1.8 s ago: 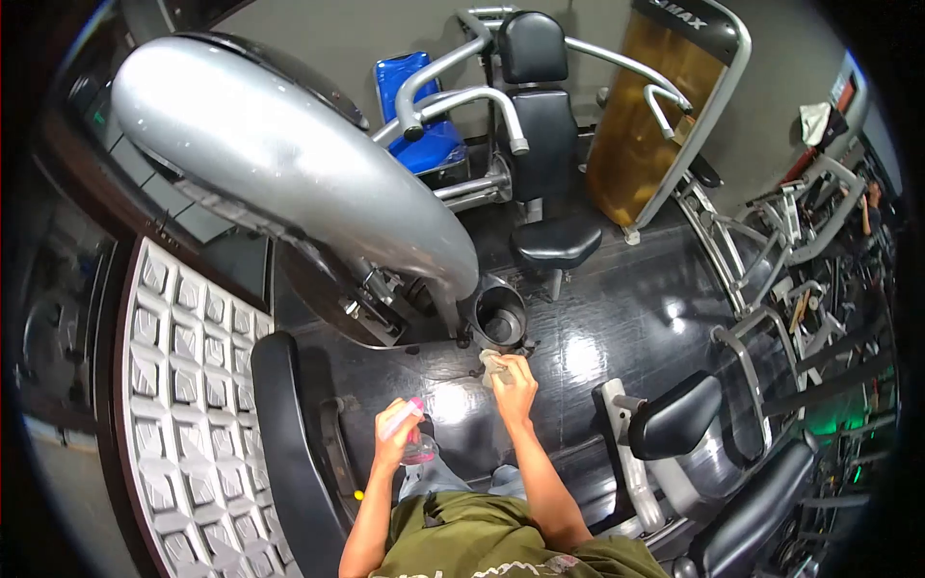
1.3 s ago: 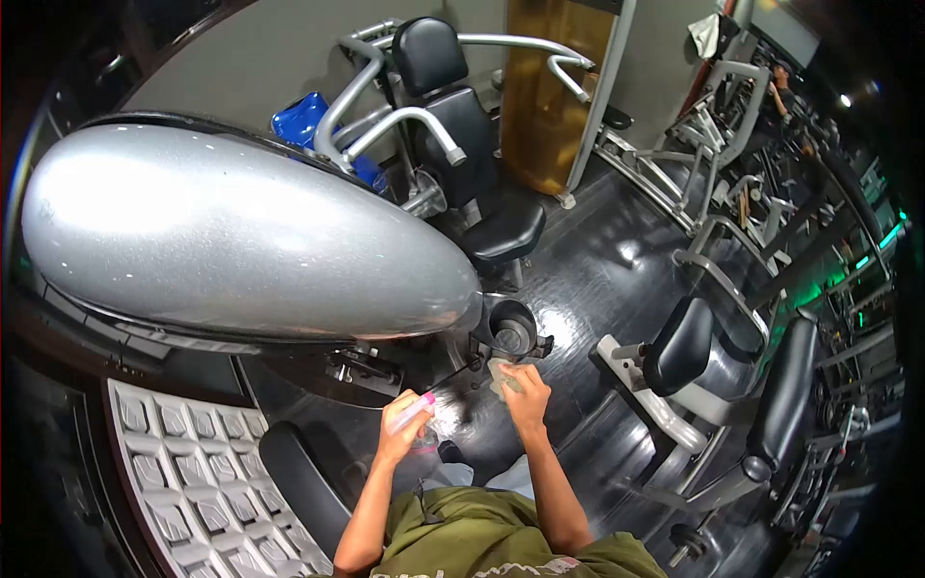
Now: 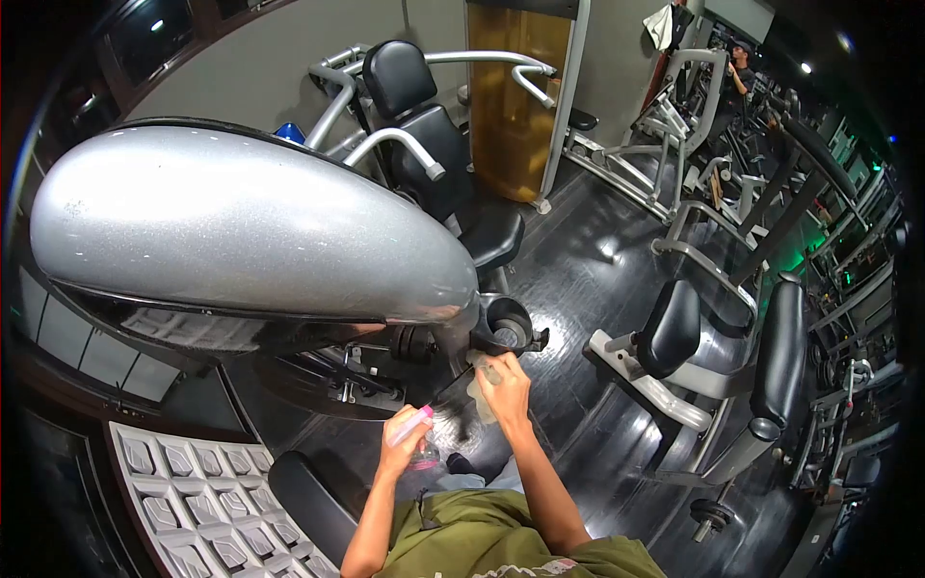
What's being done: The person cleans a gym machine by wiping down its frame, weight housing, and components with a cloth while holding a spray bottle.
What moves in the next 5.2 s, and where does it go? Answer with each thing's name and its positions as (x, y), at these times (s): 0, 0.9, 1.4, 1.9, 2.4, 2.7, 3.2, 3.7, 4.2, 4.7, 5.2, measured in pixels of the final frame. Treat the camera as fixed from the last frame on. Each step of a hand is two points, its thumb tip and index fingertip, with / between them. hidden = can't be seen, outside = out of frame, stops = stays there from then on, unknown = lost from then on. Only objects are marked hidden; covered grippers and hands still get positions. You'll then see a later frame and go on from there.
clear spray bottle with pink nozzle: (416, 438) (460, 395) (489, 371) (490, 411) (476, 422) (475, 417) (475, 419) (475, 421) (468, 431) (461, 448) (465, 424)
grey-green cleaning cloth: (484, 383) (544, 343) (551, 316) (530, 320) (509, 323) (513, 340) (499, 333) (547, 321) (547, 349) (539, 345) (536, 356)
left hand: (429, 418)/(430, 425) (478, 370)/(468, 378) (507, 337)/(497, 348) (500, 379)/(494, 392) (483, 393)/(479, 406) (486, 393)/(481, 398) (484, 395)/(479, 402) (479, 392)/(479, 410) (468, 403)/(472, 418) (461, 424)/(462, 437) (471, 401)/(469, 412)
right hand: (480, 366)/(485, 356) (537, 330)/(541, 323) (551, 314)/(543, 298) (512, 325)/(512, 324) (496, 313)/(504, 309) (498, 336)/(503, 329) (493, 336)/(496, 333) (494, 333)/(500, 332) (502, 335)/(503, 337) (513, 345)/(504, 340) (494, 337)/(498, 335)

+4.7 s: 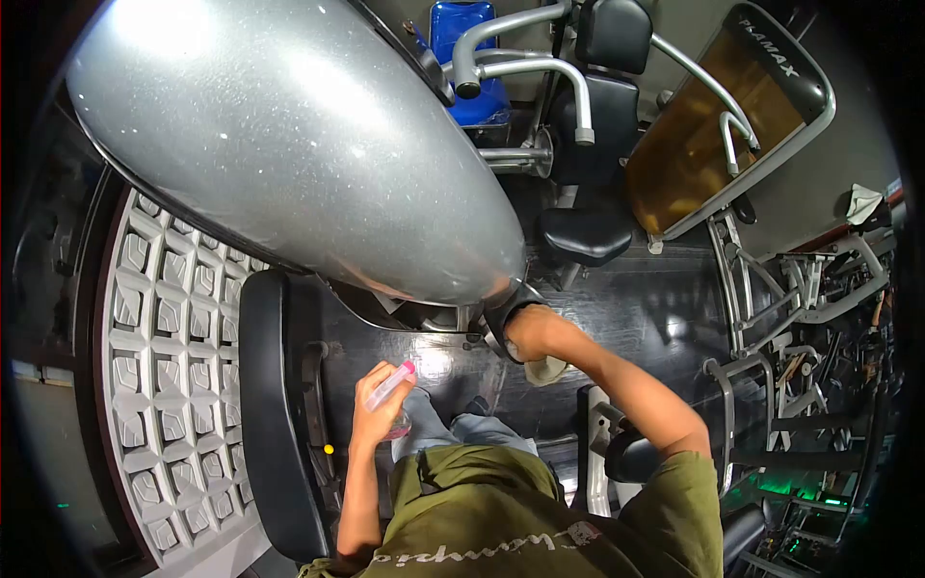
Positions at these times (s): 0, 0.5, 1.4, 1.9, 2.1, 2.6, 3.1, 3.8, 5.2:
clear spray bottle with pink nozzle: (393, 397) (413, 381) (438, 367) (422, 369) (415, 361) (357, 356) (341, 347) (337, 340) (360, 337)
grey-green cleaning cloth: (542, 368) (530, 376) (533, 362) (484, 382) (483, 381) (458, 332) (454, 325) (448, 297) (490, 324)
left hand: (411, 377)/(403, 388) (436, 367)/(427, 374) (457, 346)/(449, 357) (439, 347)/(438, 351) (434, 339)/(431, 348) (381, 345)/(375, 353) (366, 339)/(360, 347) (360, 331)/(356, 340) (381, 325)/(380, 334)
right hand: (520, 348)/(518, 335) (511, 327)/(516, 327) (537, 352)/(533, 337) (491, 367)/(486, 354) (485, 368)/(488, 361) (472, 322)/(482, 325) (459, 314)/(470, 318) (451, 295)/(458, 285) (505, 313)/(521, 310)

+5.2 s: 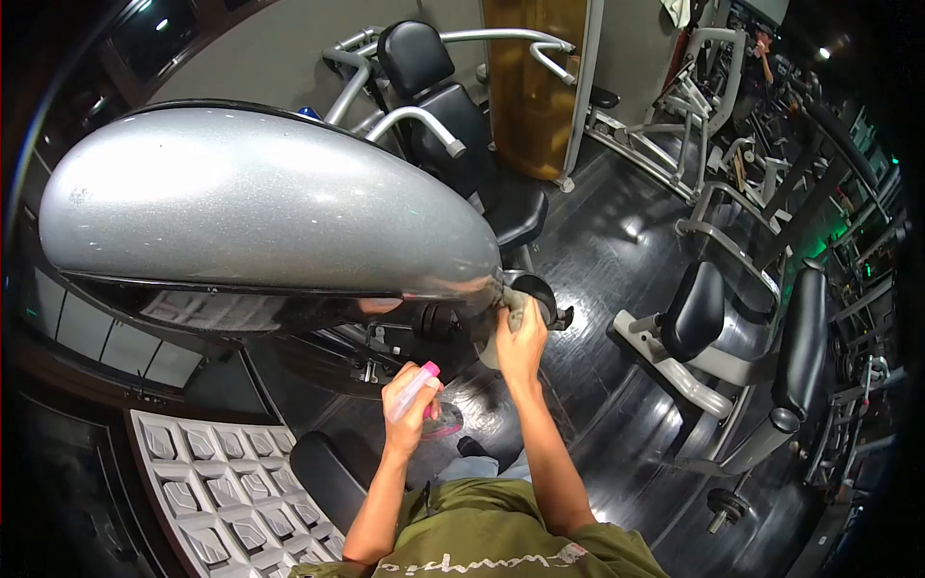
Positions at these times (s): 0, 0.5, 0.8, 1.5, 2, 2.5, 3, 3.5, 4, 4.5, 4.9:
clear spray bottle with pink nozzle: (425, 399) (430, 376) (407, 387) (401, 406) (395, 412) (400, 404) (411, 402) (434, 404) (461, 407) (465, 450) (459, 457)
grey-green cleaning cloth: (503, 318) (496, 322) (505, 305) (468, 327) (471, 331) (478, 331) (505, 284) (499, 249) (503, 295) (492, 308) (478, 258)
left hand: (433, 376)/(437, 385) (443, 353)/(442, 370) (415, 367)/(420, 372) (418, 391)/(417, 395) (405, 398)/(413, 403) (410, 389)/(420, 395) (419, 389)/(431, 391) (447, 377)/(446, 380) (457, 374)/(462, 373) (455, 430)/(464, 419) (453, 433)/(469, 429)
right hand: (506, 302)/(514, 291) (488, 311)/(496, 301) (499, 288)/(513, 274) (468, 318)/(468, 306) (462, 308)/(473, 304) (471, 305)/(489, 295) (478, 277)/(498, 252) (470, 255)/(474, 223) (479, 292)/(482, 268) (476, 298)/(468, 281) (451, 235)/(454, 198)

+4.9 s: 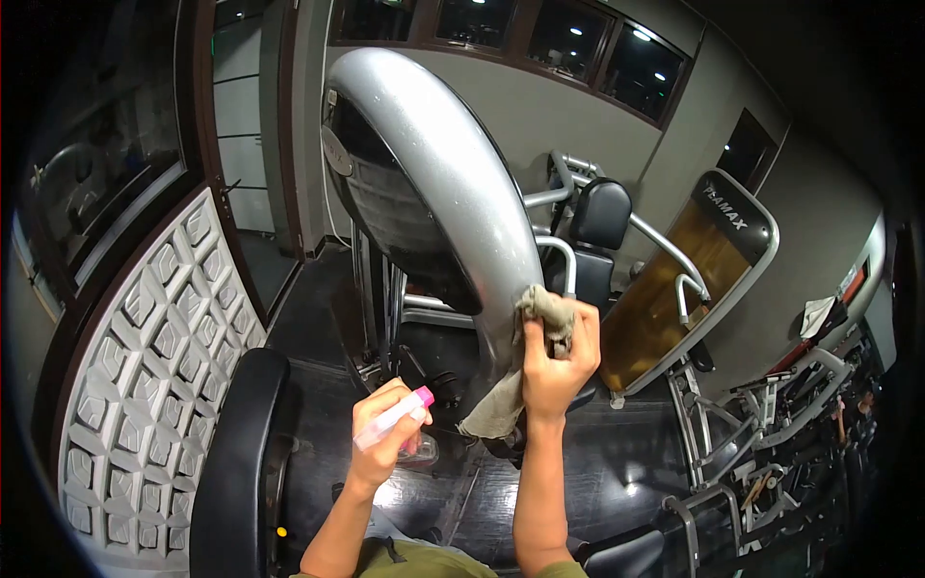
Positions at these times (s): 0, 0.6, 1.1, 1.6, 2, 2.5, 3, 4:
clear spray bottle with pink nozzle: (403, 426) (359, 387) (342, 365) (342, 363) (336, 346) (349, 300) (368, 296) (352, 311)
grey-green cleaning cloth: (528, 340) (495, 358) (467, 359) (497, 373) (480, 378) (476, 303) (486, 271) (479, 352)
left hand: (419, 408)/(425, 421) (378, 371)/(384, 388) (360, 354)/(365, 371) (362, 355)/(365, 373) (354, 335)/(364, 354) (372, 290)/(385, 303) (405, 295)/(403, 300) (379, 310)/(378, 313)
right hand: (527, 316)/(545, 300) (491, 338)/(509, 329) (480, 352)/(484, 333) (504, 363)/(508, 351) (502, 358)/(510, 349) (497, 274)/(512, 250) (489, 259)/(501, 230) (474, 340)/(487, 318)

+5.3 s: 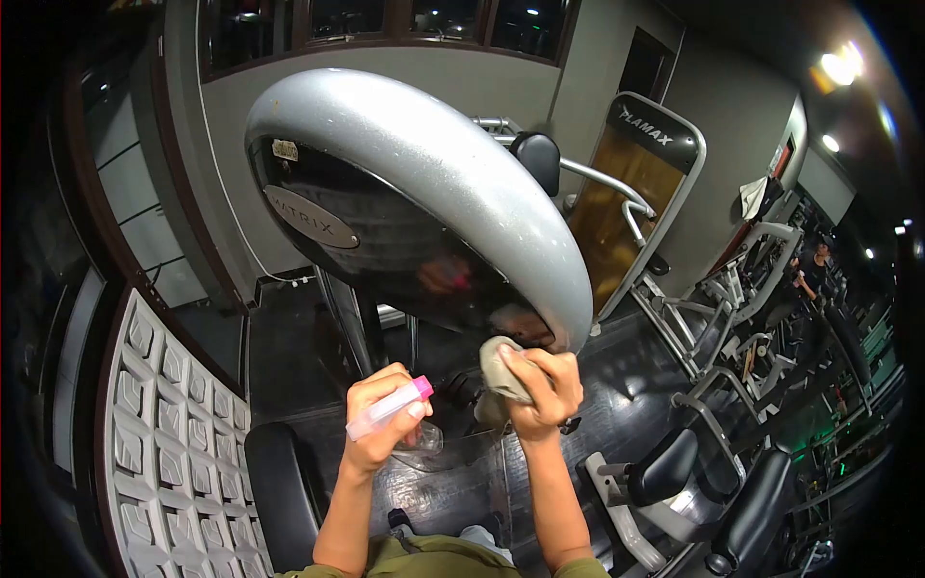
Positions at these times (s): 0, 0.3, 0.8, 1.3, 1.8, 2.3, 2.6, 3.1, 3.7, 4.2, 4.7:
clear spray bottle with pink nozzle: (400, 418) (407, 416) (354, 414) (335, 378) (327, 290) (348, 287) (338, 334) (319, 374) (285, 347) (307, 378) (293, 384)
grey-green cleaning cloth: (500, 376) (492, 372) (460, 343) (488, 312) (512, 262) (579, 254) (512, 240) (540, 260) (497, 302) (491, 342) (464, 355)
left hand: (421, 403)/(426, 407) (425, 403)/(433, 407) (365, 395)/(381, 399) (350, 360)/(369, 366) (382, 239)/(389, 267) (400, 223)/(408, 253) (371, 273)/(382, 292) (329, 328)/(349, 338) (302, 310)/(320, 326) (329, 352)/(340, 365) (301, 362)/(319, 371)
right hand: (500, 368)/(503, 343) (501, 367)/(491, 333) (482, 341)/(461, 297) (493, 299)/(488, 258) (515, 228)/(526, 194) (568, 234)/(572, 200) (470, 150)/(463, 109) (516, 235)/(495, 198) (502, 285)/(476, 237) (513, 340)/(493, 302) (482, 347)/(485, 316)

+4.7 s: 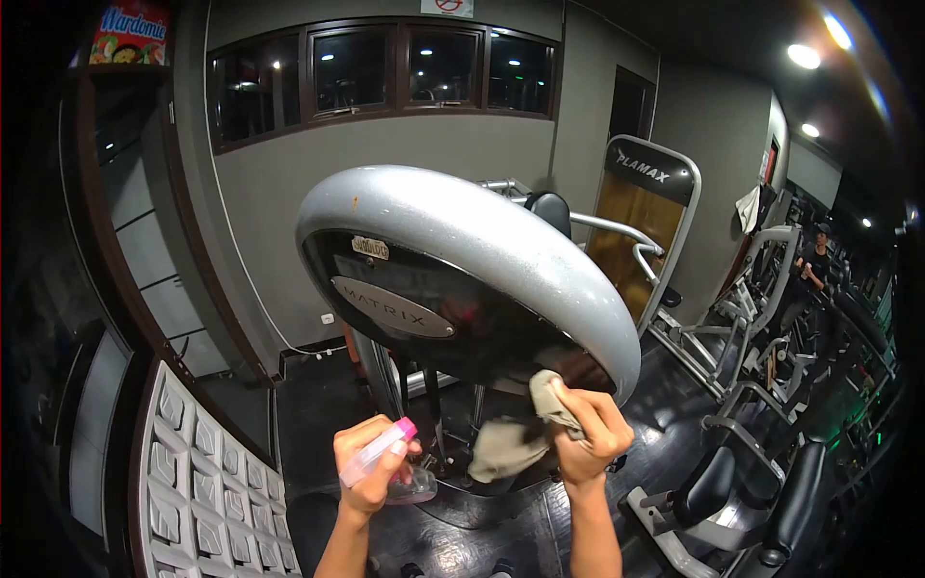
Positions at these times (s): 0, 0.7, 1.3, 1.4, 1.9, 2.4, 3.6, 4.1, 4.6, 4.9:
clear spray bottle with pink nozzle: (390, 461) (351, 462) (327, 457) (321, 457) (319, 454) (329, 430) (315, 328) (314, 303) (297, 298) (284, 281)
grey-green cleaning cloth: (542, 415) (531, 419) (470, 403) (441, 391) (474, 389) (475, 366) (463, 282) (497, 259) (503, 280) (419, 265)
left hand: (400, 440)/(412, 446) (353, 436)/(365, 446) (325, 435)/(340, 442) (321, 436)/(337, 443) (323, 435)/(339, 442) (338, 413)/(354, 419) (317, 287)/(345, 302) (321, 250)/(352, 258) (300, 225)/(328, 253) (283, 228)/(312, 248)
right hand: (554, 405)/(558, 380) (513, 394)/(539, 400) (461, 385)/(474, 379) (438, 381)/(449, 368) (463, 383)/(471, 365) (470, 361)/(478, 339) (455, 237)/(464, 211) (442, 179)/(451, 158) (488, 205)/(497, 175) (370, 192)/(379, 173)

